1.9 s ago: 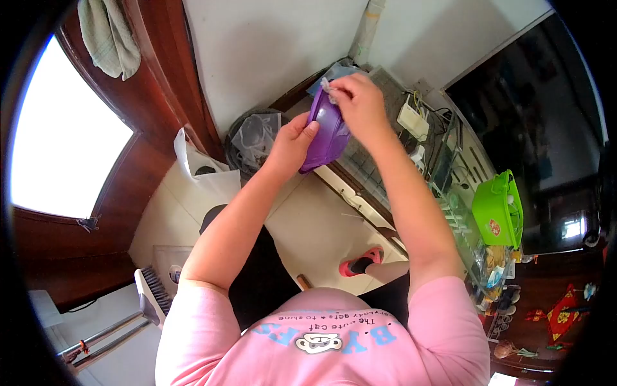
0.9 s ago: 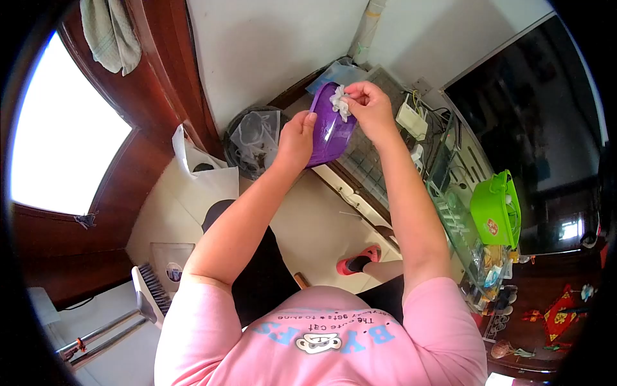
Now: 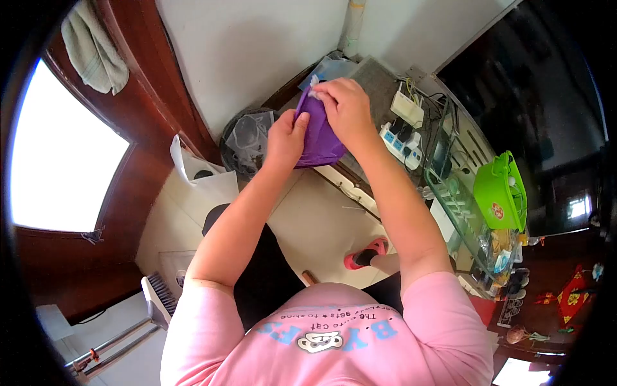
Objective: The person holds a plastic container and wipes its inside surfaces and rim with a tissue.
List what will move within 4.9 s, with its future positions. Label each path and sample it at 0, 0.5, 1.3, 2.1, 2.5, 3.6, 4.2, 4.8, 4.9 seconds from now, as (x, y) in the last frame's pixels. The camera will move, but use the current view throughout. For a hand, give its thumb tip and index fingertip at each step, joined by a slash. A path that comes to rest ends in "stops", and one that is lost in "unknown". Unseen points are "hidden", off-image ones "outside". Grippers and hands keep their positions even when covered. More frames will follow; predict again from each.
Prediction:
purple plastic container: (318, 130) (316, 121) (303, 126) (291, 127) (285, 121) stops
crumpled white tissue: (315, 87) (334, 86) (325, 96) (296, 105) (300, 85) (279, 102) (277, 111) (276, 119) (270, 119)
left hand: (304, 111)/(305, 119) (292, 113)/(291, 122) (275, 121)/(273, 105) (280, 122)/(282, 117) (270, 125)/(274, 118) (263, 109)/(271, 112) unknown
right hand: (324, 93)/(319, 90) (339, 89)/(337, 84) (329, 92)/(327, 90) (290, 102)/(287, 101) (298, 79)/(300, 75) (288, 103)/(285, 99) (298, 107)/(293, 106) (282, 131)/(277, 129) (276, 127)/(271, 126)

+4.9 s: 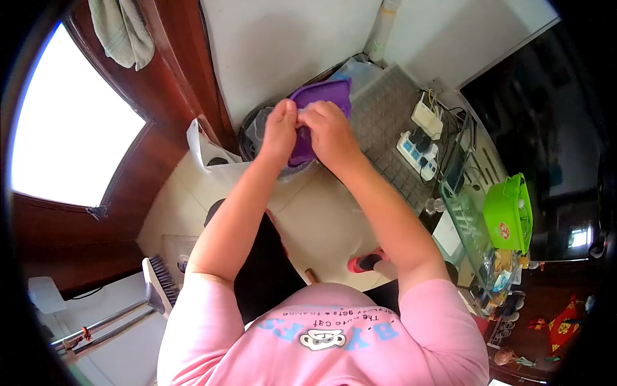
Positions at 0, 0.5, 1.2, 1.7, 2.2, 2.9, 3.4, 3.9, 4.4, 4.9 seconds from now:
purple plastic container: (312, 116) (309, 121) (324, 126) (323, 123) (353, 108) (367, 116) (359, 126) (347, 117) (339, 104) (341, 115)
crumpled white tissue: (303, 114) (314, 110) (355, 94) (364, 103) (398, 111) (394, 119) (390, 108) (367, 90) (389, 102) (382, 93)
left hand: (292, 100)/(300, 112) (287, 101)/(292, 113) (286, 99)/(296, 110) (273, 94)/(288, 97) (294, 97)/(308, 91) (312, 109)/(303, 84) (329, 117)/(332, 121) (325, 110)/(329, 114) (297, 101)/(307, 97) (296, 98)/(309, 97)
right hand: (308, 123)/(302, 121) (320, 114)/(317, 113) (362, 97)/(358, 93) (367, 113)/(365, 110) (401, 119)/(400, 115) (411, 123)/(409, 122) (400, 115)/(399, 110) (372, 98)/(373, 92) (396, 107)/(393, 101) (387, 102)/(384, 96)

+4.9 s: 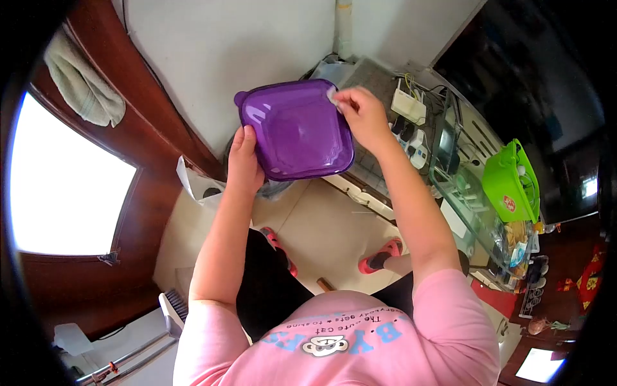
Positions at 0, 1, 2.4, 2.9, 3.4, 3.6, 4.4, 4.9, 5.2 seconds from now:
purple plastic container: (297, 130) (269, 133) (286, 130) (295, 129) (290, 118) stops
crumpled white tissue: (334, 96) (268, 119) (300, 97) (328, 104) (326, 132) (309, 141) (311, 139) (326, 121) (322, 116)
right hand: (341, 105)/(337, 99) (271, 129)/(269, 125) (309, 102)/(304, 99) (337, 108)/(333, 103) (331, 139)/(330, 134) (315, 147)/(313, 143) (316, 146)/(314, 142) (330, 127)/(328, 124) (329, 120)/(327, 117)

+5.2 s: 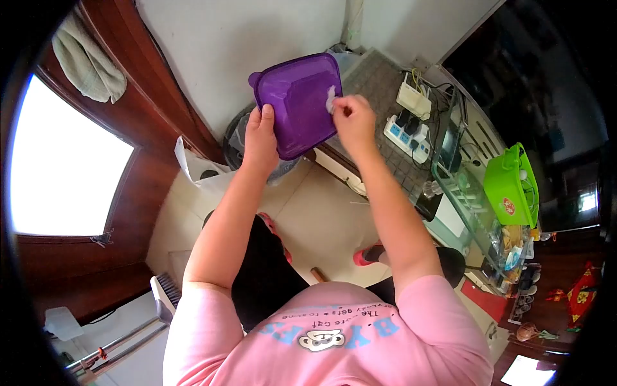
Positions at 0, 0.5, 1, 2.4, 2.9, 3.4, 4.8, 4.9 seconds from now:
purple plastic container: (298, 103) (294, 105) (308, 112) (281, 98) (270, 98) (281, 97) (302, 128) (304, 127)
crumpled white tissue: (331, 99) (319, 114) (286, 104) (336, 97) (269, 139) (317, 128) (334, 100) (342, 111)
left hand: (266, 104)/(278, 101) (261, 105)/(273, 101) (273, 107)/(283, 105) (244, 106)/(256, 100) (232, 108)/(244, 101) (243, 105)/(255, 98) (282, 116)/(281, 125) (282, 116)/(281, 125)
right hand: (337, 104)/(336, 101) (327, 120)/(324, 118) (298, 114)/(295, 114) (338, 108)/(338, 103) (282, 152)/(276, 149) (329, 131)/(321, 128) (345, 109)/(344, 99) (355, 123)/(356, 111)

